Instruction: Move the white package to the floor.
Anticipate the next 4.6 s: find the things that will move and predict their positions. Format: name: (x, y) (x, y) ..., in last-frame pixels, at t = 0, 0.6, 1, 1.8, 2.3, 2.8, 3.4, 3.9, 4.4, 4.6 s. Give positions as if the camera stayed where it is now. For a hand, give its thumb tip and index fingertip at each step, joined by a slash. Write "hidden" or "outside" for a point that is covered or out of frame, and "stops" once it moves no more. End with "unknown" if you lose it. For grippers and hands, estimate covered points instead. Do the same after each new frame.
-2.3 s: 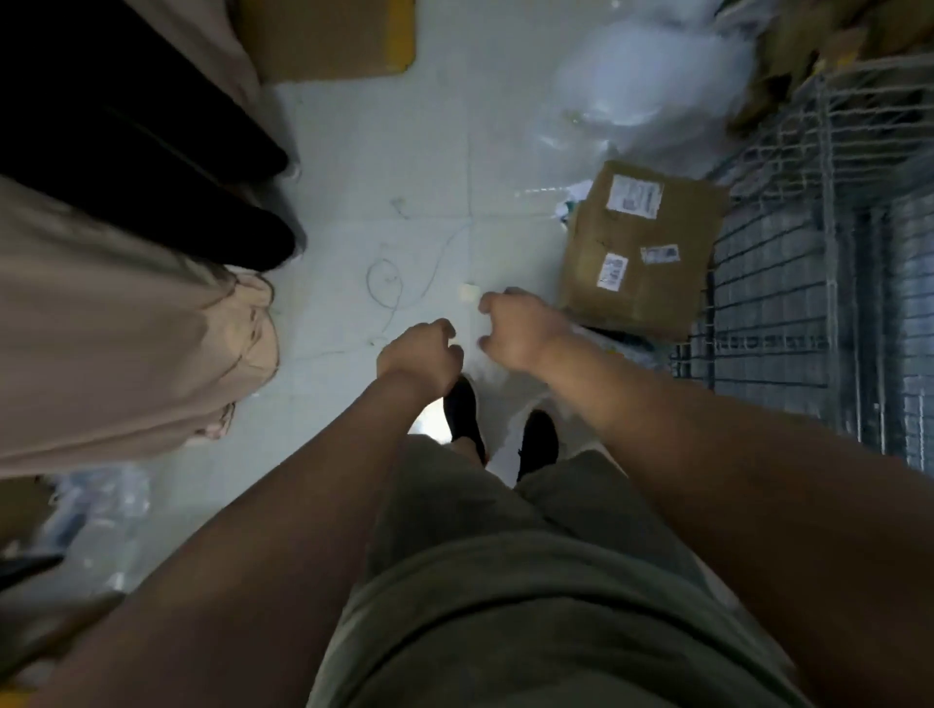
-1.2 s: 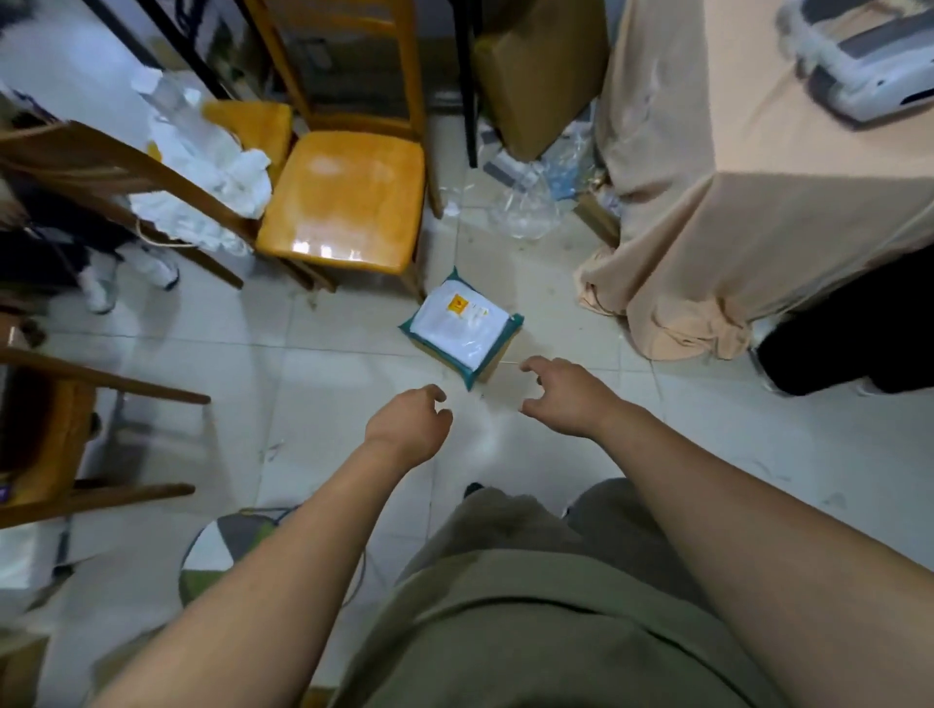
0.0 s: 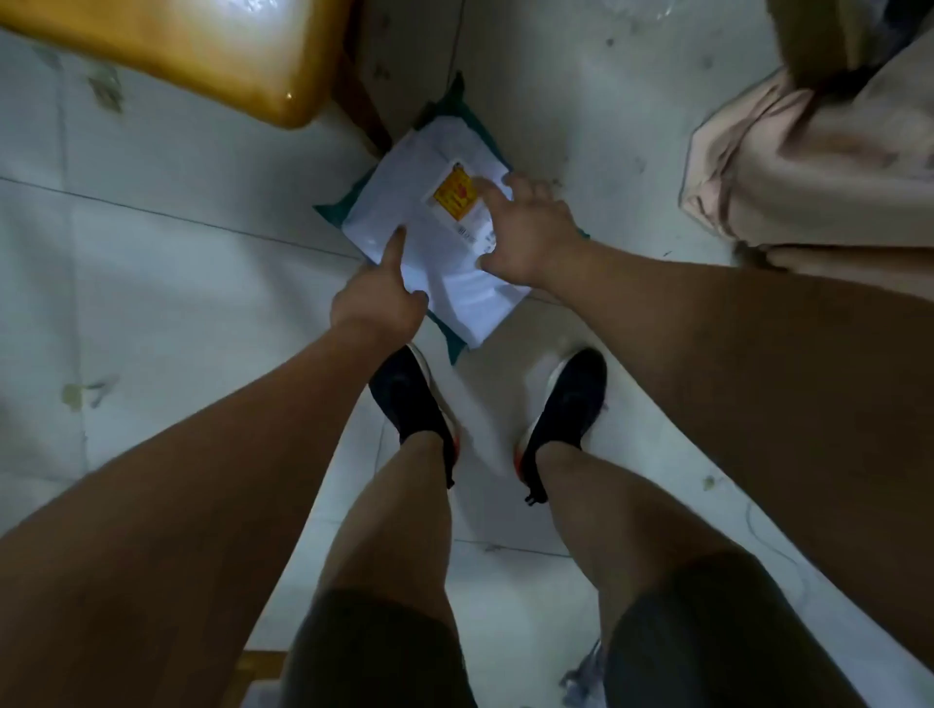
white plastic package with yellow sticker: (438, 226) (431, 228) (455, 250) hidden hidden hidden outside outside outside outside
left hand: (424, 292)/(398, 228) (443, 269)/(346, 213) (453, 303)/(370, 216) unknown
right hand: (482, 263)/(483, 178) (461, 276)/(487, 173) (495, 301)/(551, 172) unknown

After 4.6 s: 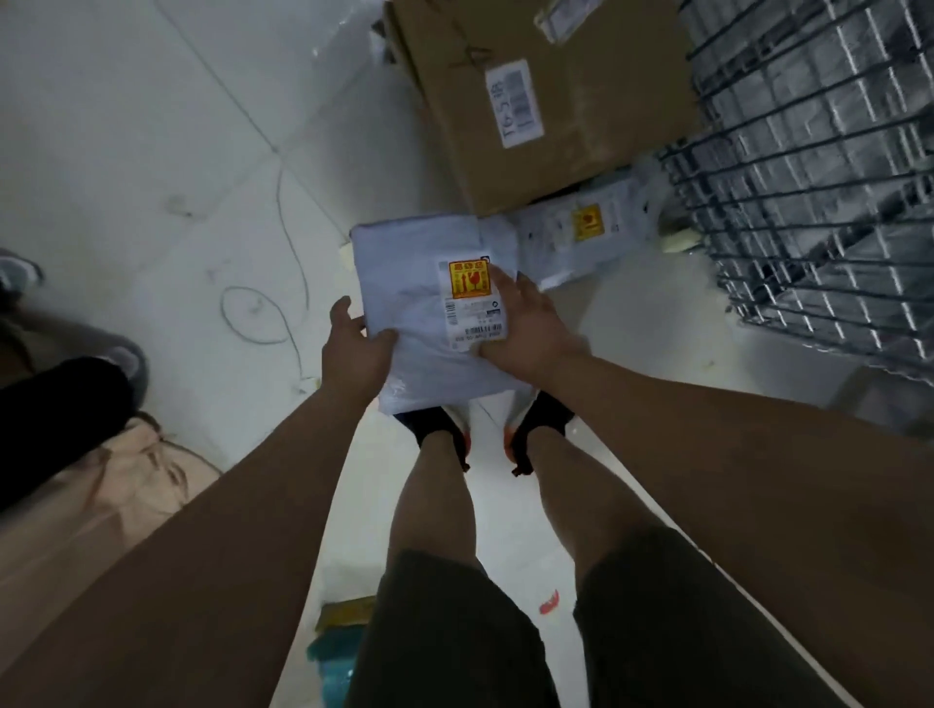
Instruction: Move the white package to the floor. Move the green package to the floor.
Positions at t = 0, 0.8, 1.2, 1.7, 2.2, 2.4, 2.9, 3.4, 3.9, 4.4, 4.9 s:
white plastic package with yellow sticker: (435, 309) (396, 222) (394, 232) stops
green plastic package with white label: (336, 664) (336, 664) (336, 664) (336, 664) (336, 664) (336, 664) (336, 664) (336, 664) (336, 664) (373, 682) (376, 690)
left hand: (395, 328)/(351, 299) (383, 267)/(350, 231) (357, 299)/(318, 254) outside outside outside outside outside outside (377, 696)/outside (378, 703)/outside
right hand: (476, 347)/(496, 266) (406, 230)/(426, 191) (388, 280)/(384, 225) (92, 625)/(16, 503) outside outside outside outside outside (356, 688)/outside (362, 699)/outside

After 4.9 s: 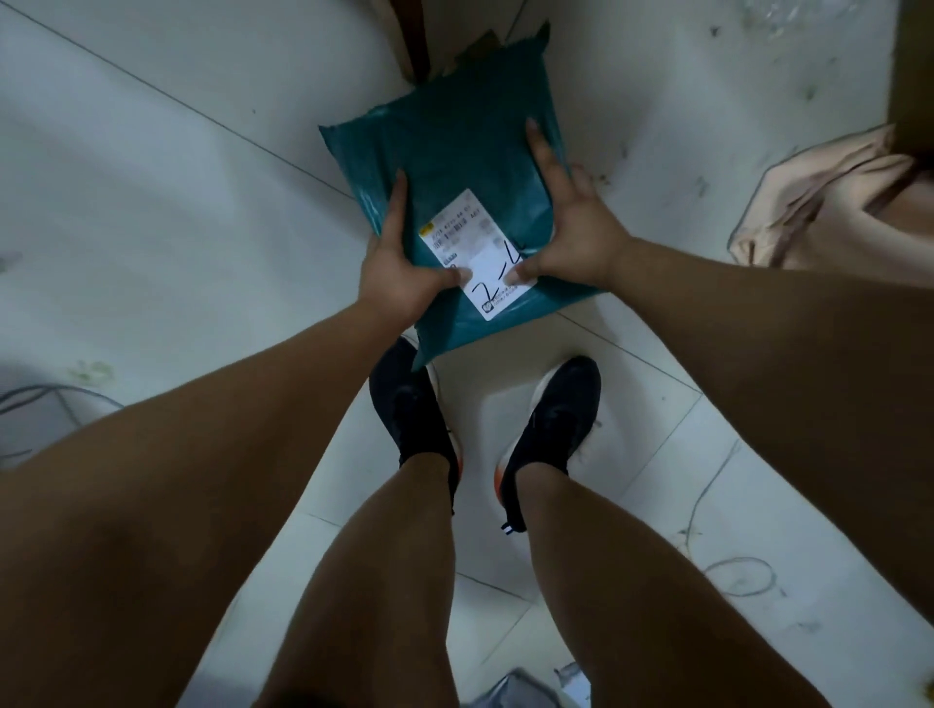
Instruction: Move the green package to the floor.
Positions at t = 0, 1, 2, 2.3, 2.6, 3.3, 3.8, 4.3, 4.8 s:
green plastic package with white label: (460, 197) hidden hidden outside outside outside outside outside outside

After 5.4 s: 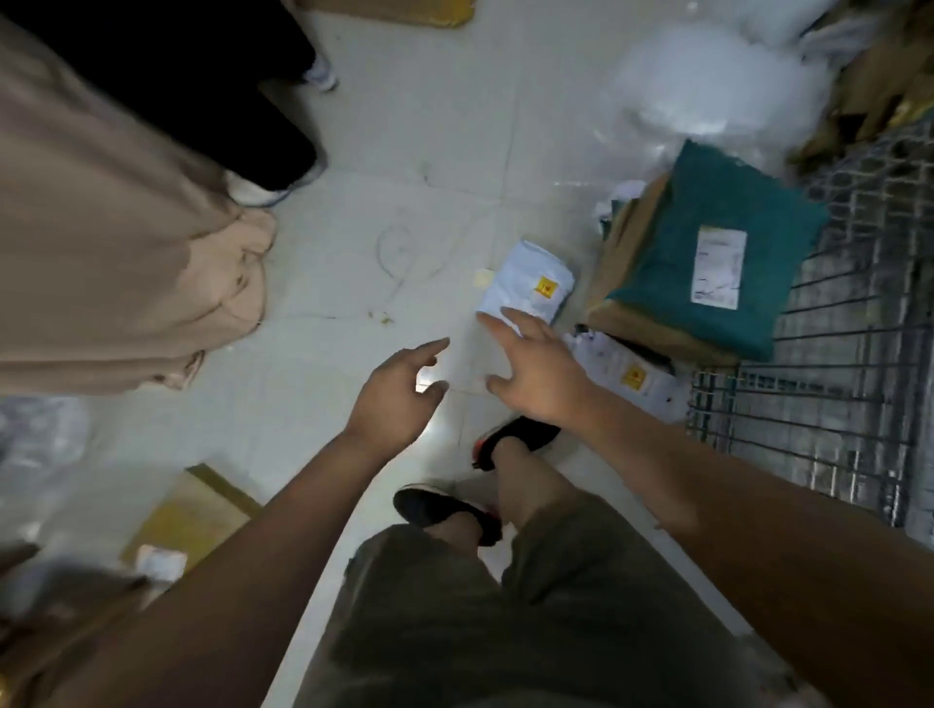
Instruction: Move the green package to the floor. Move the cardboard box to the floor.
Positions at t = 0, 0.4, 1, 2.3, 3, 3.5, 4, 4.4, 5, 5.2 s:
flat cardboard box with yellow tape: (190, 533) (190, 533) (190, 533) (167, 552) outside outside (12, 501) (465, 407) (783, 294) (848, 282)
left hand: (442, 382)/(446, 337) (29, 635)/(17, 572) outside (199, 547)/(167, 588) outside outside outside (333, 467)/(349, 231) (698, 276)/(754, 145) (754, 254)/(798, 148)
right hand: (483, 378)/(483, 310) (78, 590)/(57, 502) outside (197, 513)/(154, 524) outside outside (150, 610)/(296, 451) (497, 531)/(666, 446) (715, 424)/(901, 422) (779, 393)/outside

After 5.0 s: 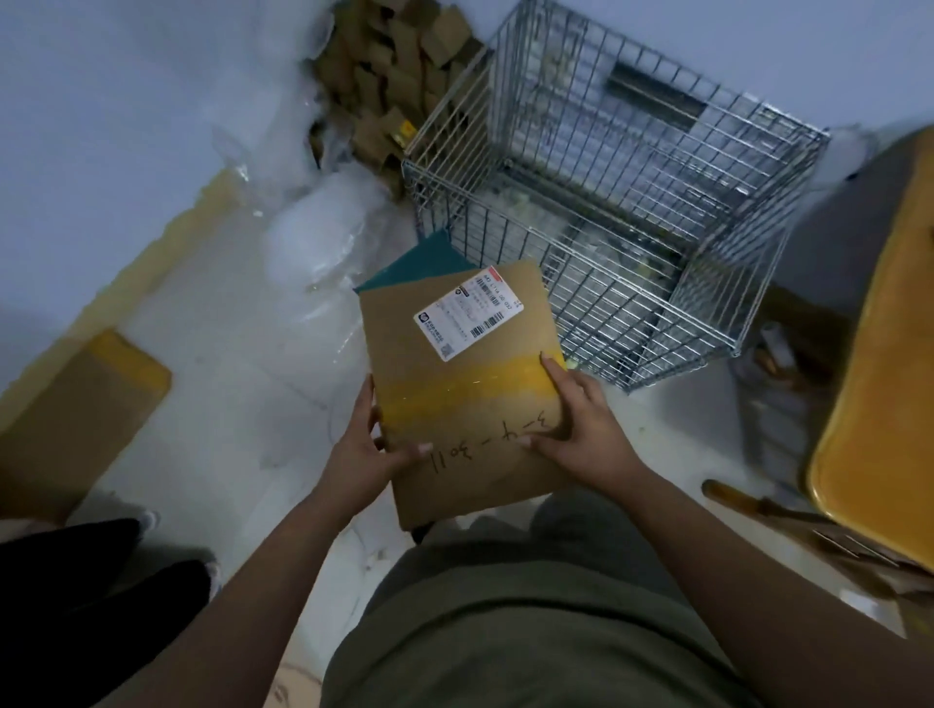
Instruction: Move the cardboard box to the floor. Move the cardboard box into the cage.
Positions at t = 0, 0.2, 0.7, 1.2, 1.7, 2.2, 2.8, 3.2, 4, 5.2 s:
flat cardboard box with yellow tape: (464, 391) (471, 346) (458, 269) (435, 272) (439, 274) (439, 274) (439, 274) (439, 274) (424, 265) (663, 204)
left hand: (438, 433)/(381, 365) (439, 386)/(392, 329) (454, 311)/(393, 296) (432, 309)/(382, 301) (446, 296)/(409, 286) (556, 171)/(563, 139) (585, 117)/(570, 84) (469, 263)/(412, 234) (418, 291)/(360, 268) (637, 219)/(643, 164)
right hand: (524, 439)/(551, 352) (519, 395)/(550, 312) (504, 295)/(499, 234) (472, 291)/(463, 237) (504, 269)/(506, 228) (625, 176)/(640, 136) (630, 145)/(634, 115) (521, 236)/(504, 205) (451, 277)/(440, 226) (666, 240)/(714, 201)

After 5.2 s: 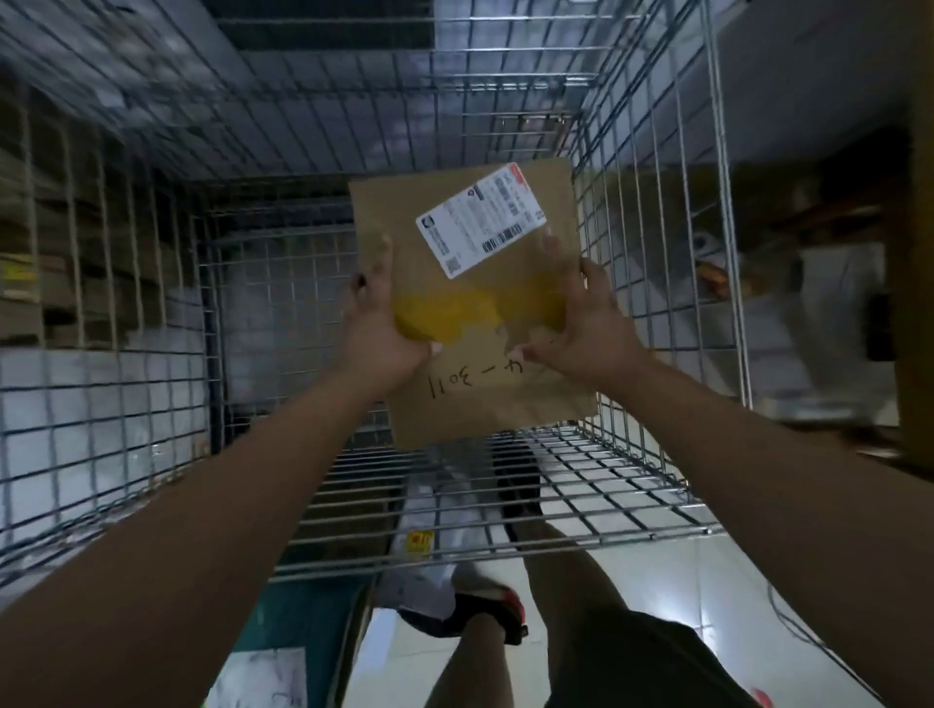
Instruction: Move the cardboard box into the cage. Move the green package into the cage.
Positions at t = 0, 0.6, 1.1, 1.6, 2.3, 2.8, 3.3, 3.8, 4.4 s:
green plastic package with white label: (292, 642) (292, 642) (292, 642) (292, 642) (292, 642) (292, 642) (214, 647) outside outside
flat cardboard box with yellow tape: (473, 302) (511, 357) (515, 360) (496, 372) (496, 372) (496, 372) (496, 372) (496, 372) hidden
left hand: (443, 345)/(386, 229) (496, 378)/(459, 347) (488, 375)/(463, 343) (338, 339)/(287, 280) outside outside (241, 696)/outside outside unknown
right hand: (518, 349)/(560, 232) (532, 375)/(553, 322) (533, 384)/(546, 330) (364, 341)/(353, 256) outside (268, 700)/(188, 622) (246, 687)/(163, 615) outside outside

